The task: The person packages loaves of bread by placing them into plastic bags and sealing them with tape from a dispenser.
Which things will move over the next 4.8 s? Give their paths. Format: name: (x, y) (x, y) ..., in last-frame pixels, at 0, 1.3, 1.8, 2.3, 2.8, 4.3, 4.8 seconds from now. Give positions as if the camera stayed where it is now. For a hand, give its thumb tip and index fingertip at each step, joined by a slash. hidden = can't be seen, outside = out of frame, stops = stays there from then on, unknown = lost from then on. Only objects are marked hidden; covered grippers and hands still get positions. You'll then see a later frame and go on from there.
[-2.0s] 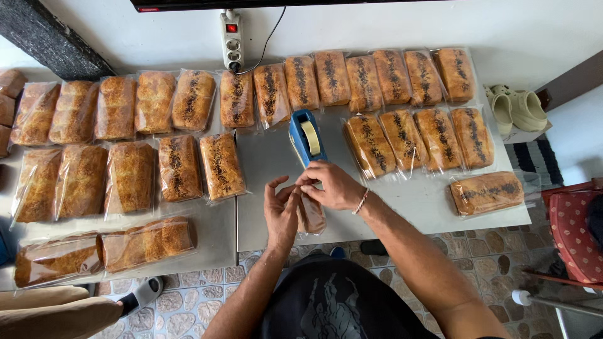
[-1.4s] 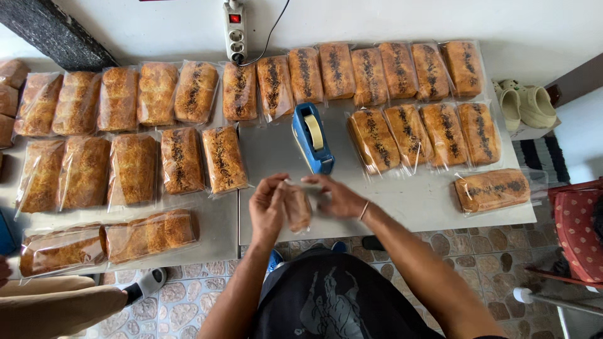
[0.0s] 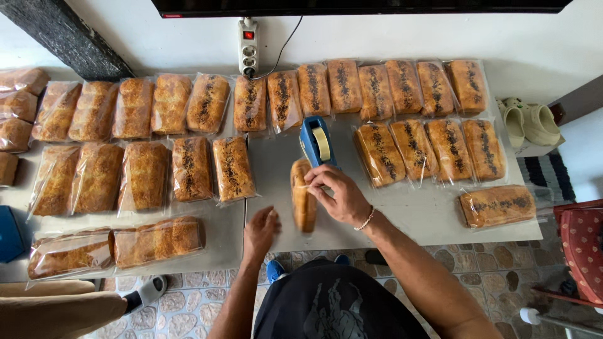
bagged seed-topped bread loaf: (303, 196) (305, 205) (304, 194) (314, 204) (312, 200) stops
left hand: (272, 211)/(275, 211) (302, 204)/(304, 205) (283, 200)/(287, 192) (298, 191)/(300, 183) (294, 181)/(299, 182) (299, 177)/(296, 177) (300, 178)/(298, 179)
right hand: (309, 186)/(312, 187) (314, 199)/(311, 201) (305, 212)/(301, 185) (300, 184)/(296, 176) (302, 175)/(298, 174) (337, 178)/(339, 178) (311, 179)/(311, 176)

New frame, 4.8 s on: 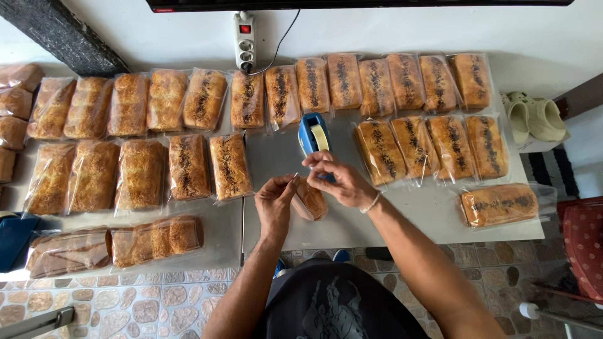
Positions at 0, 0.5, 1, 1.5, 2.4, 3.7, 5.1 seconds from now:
bagged seed-topped bread loaf: (309, 200) (308, 200) (307, 201) (309, 202) (297, 202) (296, 194) (299, 211)
left hand: (298, 179)/(296, 179) (298, 180)/(296, 181) (293, 176)/(297, 182) (294, 184)/(295, 181) (304, 227)/(289, 194) (273, 201)/(268, 195) (281, 198)/(281, 198)
right hand: (309, 181)/(309, 178) (291, 176)/(295, 175) (297, 173)/(293, 173) (301, 182)/(302, 178) (324, 179)/(303, 175) (297, 222)/(318, 177) (298, 242)/(304, 186)

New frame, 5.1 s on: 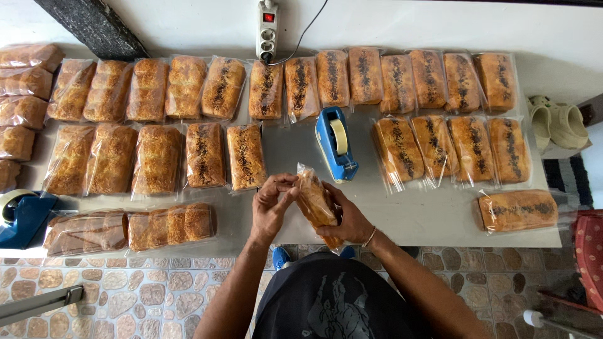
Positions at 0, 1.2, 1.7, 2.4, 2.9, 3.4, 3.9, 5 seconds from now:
bagged seed-topped bread loaf: (318, 205) (283, 150) stops
bagged seed-topped bread loaf: (399, 150) (397, 148) (394, 206) (327, 196) (292, 204) (310, 202) (329, 207) (335, 208)
left hand: (301, 191)/(300, 191) (298, 187)/(295, 166) (364, 223)/(359, 216) (297, 180)/(319, 174) (264, 196)/(291, 185) (273, 195)/(290, 193) (319, 210)/(316, 201) (307, 207)/(311, 201)
right hand: (315, 236)/(322, 180) (387, 176)/(405, 151) (394, 237)/(413, 196) (365, 209)/(357, 199) (347, 210)/(335, 212) (326, 199)/(329, 198) (349, 204)/(351, 204) (356, 206)/(358, 200)

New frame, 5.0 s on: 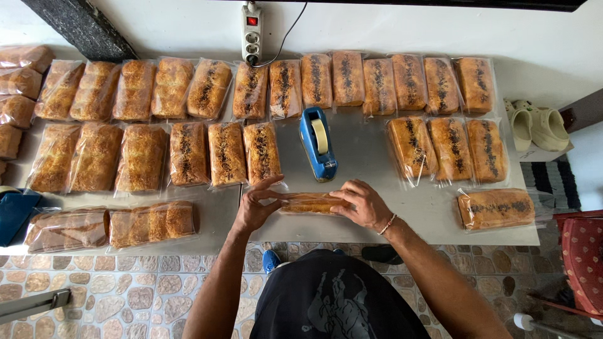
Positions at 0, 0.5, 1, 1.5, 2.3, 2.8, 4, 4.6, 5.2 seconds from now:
bagged seed-topped bread loaf: (310, 203) (309, 204) (310, 205) (305, 205) (282, 212) (281, 214) (284, 214) stops
left hand: (285, 203)/(289, 197) (292, 204)/(294, 197) (286, 204)/(289, 197) (272, 200)/(271, 196) (252, 196)/(246, 196) (247, 196)/(234, 194) (313, 221)/(254, 191) stops
right hand: (332, 203)/(334, 197) (331, 202)/(332, 199) (335, 202)/(336, 201) (332, 203)/(334, 204) (309, 215)/(314, 217) (307, 216)/(313, 218) (327, 224)/(335, 233) (325, 169)/(340, 155) (334, 155)/(339, 158)

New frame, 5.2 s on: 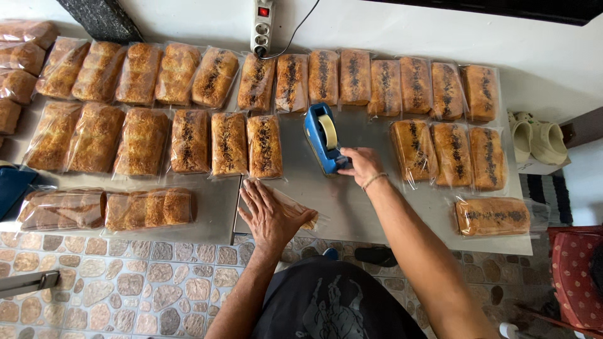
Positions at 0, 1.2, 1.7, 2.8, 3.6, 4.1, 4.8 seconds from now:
right hand: (337, 151)/(342, 155) (267, 178)/(272, 179) (265, 178)/(273, 179) (262, 181)/(264, 180) (304, 209)/(304, 206) (266, 173)/(262, 171) (259, 164)/(262, 160)

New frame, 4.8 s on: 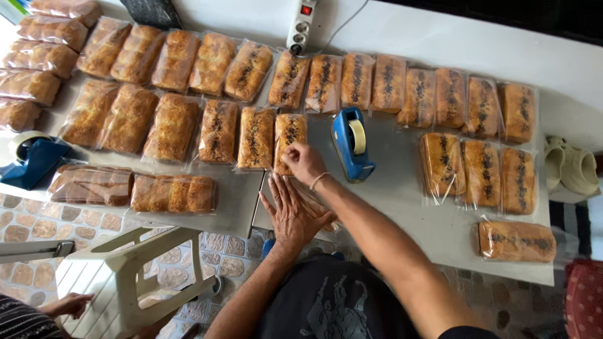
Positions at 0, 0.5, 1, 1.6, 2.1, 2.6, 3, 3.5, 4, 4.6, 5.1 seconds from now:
left hand: (339, 219)/(285, 177) (331, 218)/(294, 177) (339, 220)/(291, 177) (342, 221)/(291, 176) (342, 223)/(289, 178) (339, 223)/(290, 177) (341, 221)/(289, 178) (340, 221)/(289, 177) (329, 214)/(289, 177) (303, 192)/(285, 174) (279, 181)/(278, 179)
right hand: (284, 162)/(288, 158) (329, 222)/(329, 206) (366, 158)/(367, 159) (370, 173)/(372, 170) (365, 173)/(368, 176) (333, 196)/(335, 196) (322, 204)/(326, 204) (335, 207)/(335, 202) (324, 208)/(326, 209) (324, 226)/(318, 205) (329, 225)/(326, 205)

